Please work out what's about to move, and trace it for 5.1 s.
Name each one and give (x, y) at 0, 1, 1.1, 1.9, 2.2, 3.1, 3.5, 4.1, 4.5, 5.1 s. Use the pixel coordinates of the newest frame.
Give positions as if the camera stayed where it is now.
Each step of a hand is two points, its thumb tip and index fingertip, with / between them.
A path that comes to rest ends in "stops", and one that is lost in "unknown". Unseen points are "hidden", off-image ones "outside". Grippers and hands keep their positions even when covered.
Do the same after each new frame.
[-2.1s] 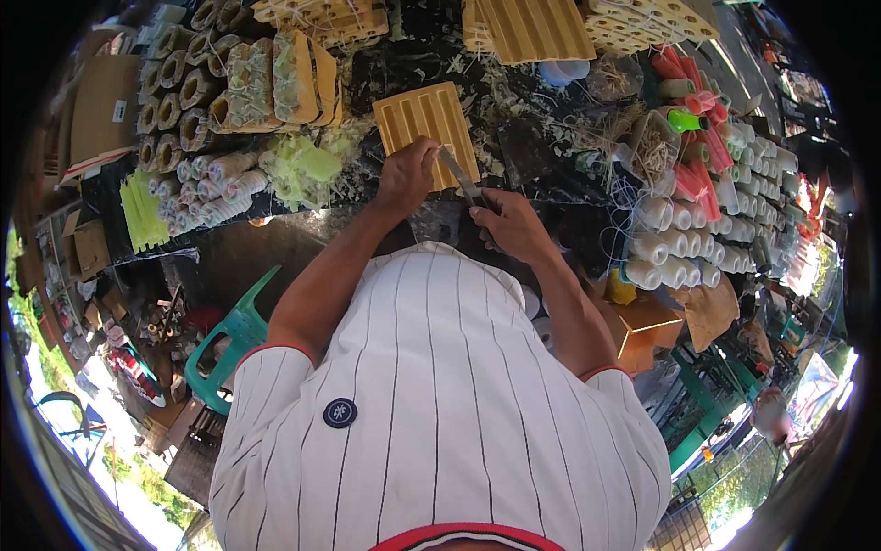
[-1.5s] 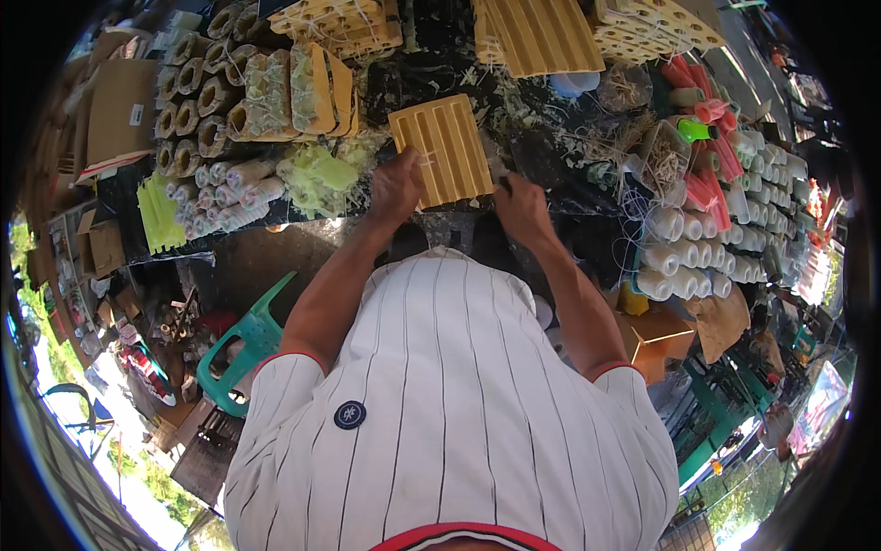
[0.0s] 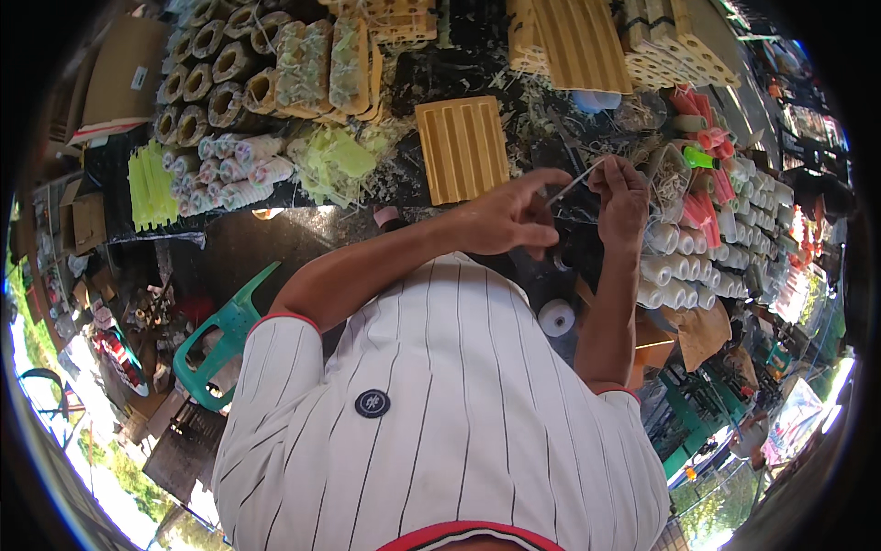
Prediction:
white wick string: (575, 182) (486, 158) (486, 158) (479, 156) (479, 156) (475, 157) stops
left hand: (551, 229)/(559, 176) (451, 95)/(465, 95) (452, 94)/(466, 94) (449, 102)/(459, 101) (452, 103)/(461, 101) (469, 103)/(452, 104) (451, 105)/(460, 103) (454, 100)/(453, 96) (421, 179)/(423, 166) (313, 157)/(310, 159)
right hand: (601, 165)/(587, 167) (495, 206)/(488, 212) (494, 206)/(486, 212) (491, 212)/(482, 217) (493, 212)/(485, 220) (489, 232)/(496, 233) (477, 216)/(481, 217) (474, 220)/(482, 221) (490, 246)/(500, 243) (451, 228)/(459, 216)

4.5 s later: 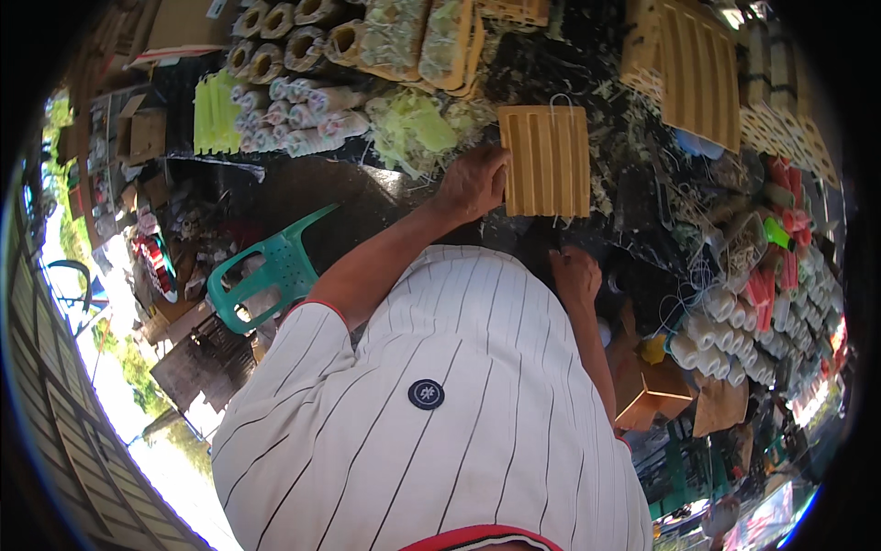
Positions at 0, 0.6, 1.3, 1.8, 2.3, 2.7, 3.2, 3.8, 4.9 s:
white wick string: hidden hidden (335, 401) (620, 185) (550, 245) (543, 250) (554, 197) (538, 187) (537, 184)
left hand: (501, 171)/(505, 159) (391, 120)/(387, 120) (434, 202)/(450, 186) (519, 66)/(588, 70) (462, 23)/outside (500, 136)/(524, 128) (512, 102)/(530, 97) (514, 94)/(527, 90) (533, 93)/(519, 76)
right hand: (553, 256)/(564, 254) (520, 229)/(530, 219) (509, 200)/(503, 213) (641, 151)/(614, 163) (619, 185)/(598, 201) (535, 234)/(528, 238) (538, 224)/(538, 225) (517, 219)/(521, 222) (533, 220)/(542, 222)

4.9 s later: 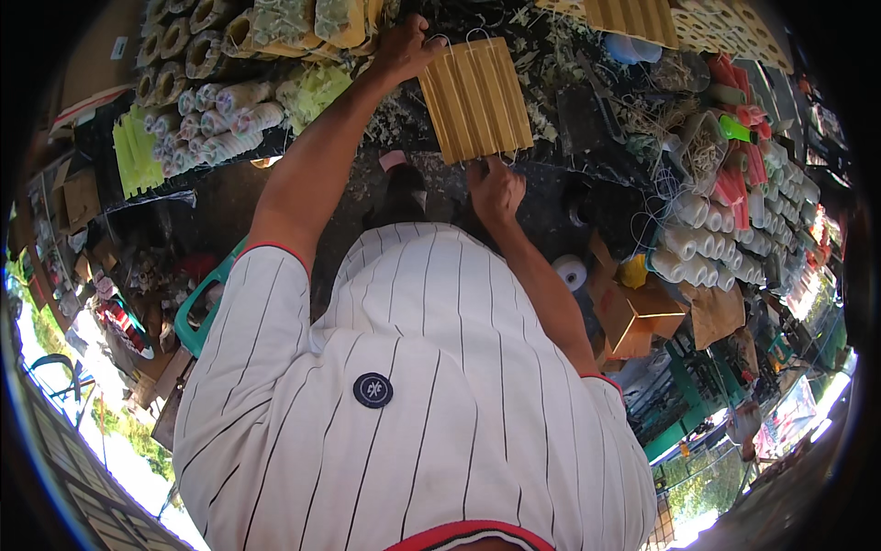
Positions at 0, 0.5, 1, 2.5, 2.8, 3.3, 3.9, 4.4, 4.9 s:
grooved wooden mold half: (630, 19) (630, 19) (630, 19) (630, 19) (630, 19) outside (479, 100) stops
left hand: (443, 40)/(424, 27) (429, 45)/(417, 27) (427, 47)/(421, 33) (426, 53)/(415, 37) (448, 59)/(434, 37) (636, 35)/outside (470, 121)/(441, 116) (470, 116)/(446, 116) (465, 119)/(430, 110)
right hand: (473, 165)/(483, 165) (474, 172)/(480, 170) (475, 171)/(479, 170) (486, 195)/(497, 187) (670, 67)/(689, 75) (664, 46)/(681, 47) (518, 102)/(521, 97) (509, 89)/(522, 85) (504, 91)/(514, 91)

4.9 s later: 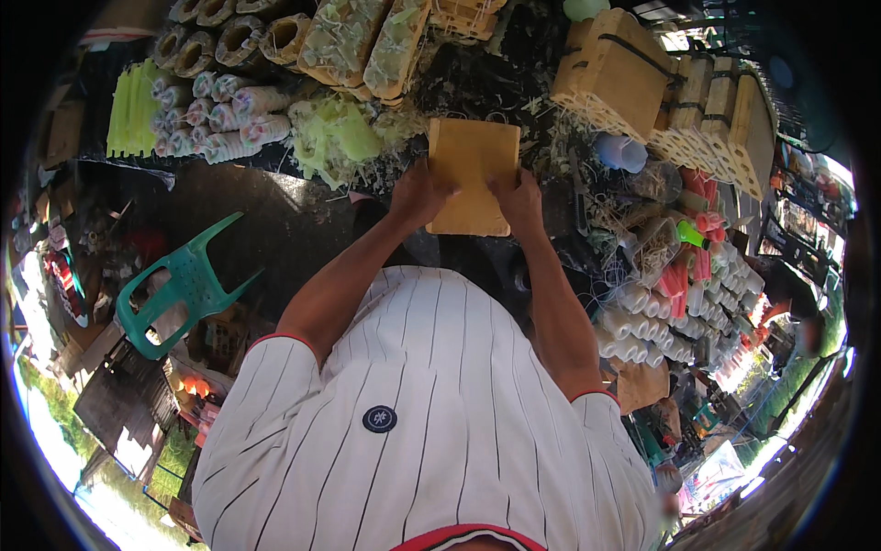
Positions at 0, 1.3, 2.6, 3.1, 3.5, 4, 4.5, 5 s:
grooved wooden mold half: (472, 182) (406, 219) (572, 204) (556, 200) (540, 196) (498, 198) (448, 266) (398, 252)
grooved wooden mold half: (472, 174) (388, 209) (535, 176) (535, 176) (528, 171) (511, 197) (442, 228) (388, 230)
black rubber band: hidden hidden (561, 182) (550, 185) (545, 178) (525, 141) (378, 187) hidden
left hand: (456, 188)/(427, 170) (368, 254)/(345, 230) (479, 173)/(494, 160) (486, 175)/(500, 162) (488, 179)/(499, 168) (494, 233)/(472, 178) (406, 238)/(425, 222) (356, 263)/(343, 234)
right hand: (497, 172)/(505, 171) (470, 60)/(472, 47) (568, 178)/(572, 166) (561, 203)/(567, 189) (593, 167)/(596, 165) (534, 198)/(504, 188) (458, 184)/(449, 202) (480, 74)/(470, 62)

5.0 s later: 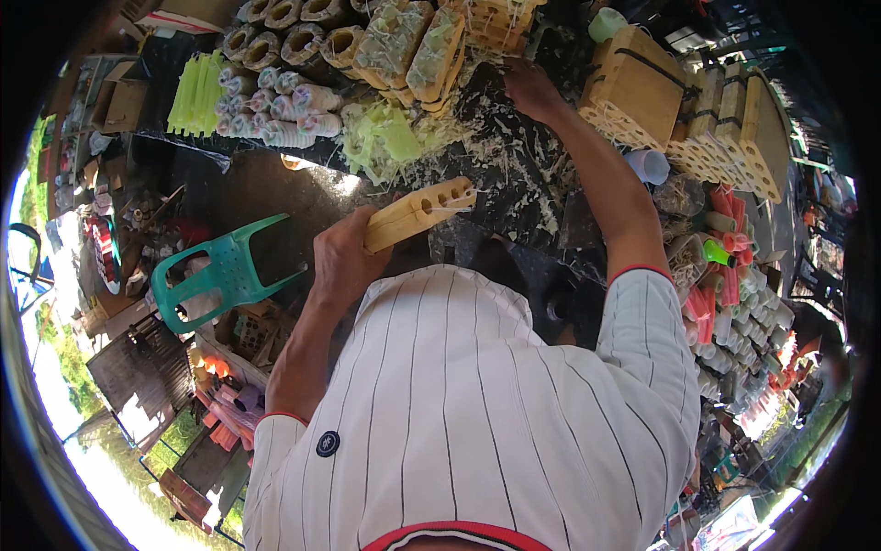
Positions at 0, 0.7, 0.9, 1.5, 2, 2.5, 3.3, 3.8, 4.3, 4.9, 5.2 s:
grooved wooden mold half: (420, 220) (480, 199) (504, 196) (514, 213) (511, 238) (643, 90) stops
grooved wooden mold half: (416, 208) (485, 189) (510, 187) (521, 201) (527, 227) (655, 72) stops
black rubber band: (501, 72) (538, 171) (542, 181) (527, 208) (542, 254) (648, 80) (650, 92) stops
wax-topped wooden mold: (436, 56) (436, 56) (436, 56) (436, 56) (436, 56) (436, 56) (446, 51) (486, 86) (530, 130) (521, 138) (526, 144)
left hand: (386, 244)/(376, 215) (452, 209)/(465, 178) (476, 205)/(494, 179) (494, 207)/(501, 197) (509, 229)/(528, 226) (517, 165)/(534, 133) (393, 69)/(398, 39) (403, 58)/(411, 31) (512, 109)/(509, 121) (534, 106)/(522, 123) (535, 139)/(540, 105)
right hand: (512, 91)/(504, 81) (542, 181)/(546, 172) (545, 186)/(545, 175) (534, 218)/(535, 209) (581, 227)/(549, 241) (676, 109)/(677, 97) (424, 72)/(477, 45) (510, 101)/(521, 89) (535, 155)/(546, 131) (518, 165)/(543, 133) (528, 143)/(549, 130)

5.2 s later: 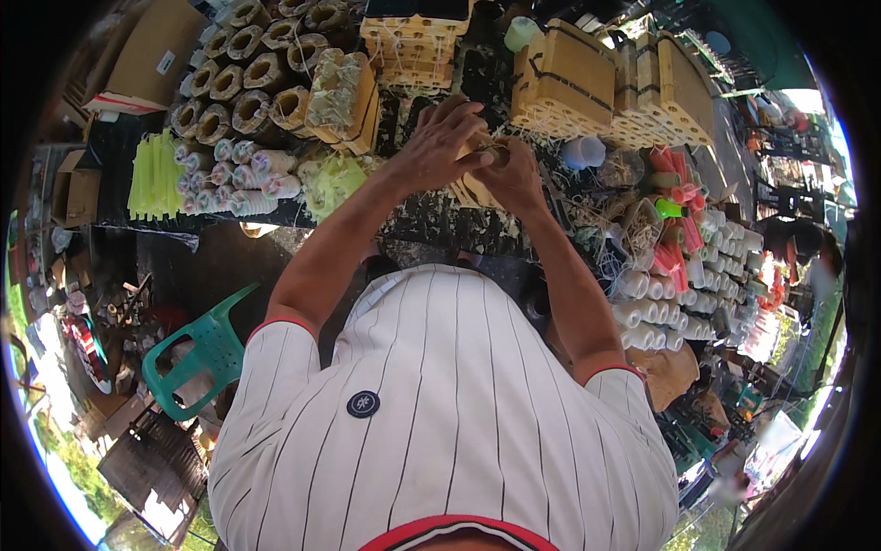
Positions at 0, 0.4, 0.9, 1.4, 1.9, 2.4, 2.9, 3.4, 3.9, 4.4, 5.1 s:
wax-topped wooden mold: (476, 165) (480, 183) (446, 209) (455, 213) (450, 214) (453, 213) (453, 213) (367, 216) (359, 219) (355, 232) (395, 203)
dark flat scraper: (547, 217) (547, 217) (539, 206) (561, 195) (543, 176) (590, 208) (555, 198) (429, 144) (437, 128) (467, 88) (477, 63)
left hand: (483, 159)/(482, 128) (450, 175)/(475, 156) (424, 227)/(429, 196) (431, 226)/(434, 202) (429, 228)/(433, 195) (431, 224)/(433, 202) (430, 229)/(434, 204) (348, 241)/(341, 209) (343, 244)/(332, 216) (342, 262)/(330, 235) (382, 228)/(374, 205)
right hand: (477, 164)/(493, 148) (553, 141)/(555, 149) (516, 227)/(551, 210) (532, 204)/(553, 182) (518, 187)/(526, 176) (573, 206)/(588, 196) (543, 218)/(555, 208) (423, 161)/(433, 153) (439, 152)/(449, 151) (459, 119)/(464, 116) (454, 83)/(467, 84)

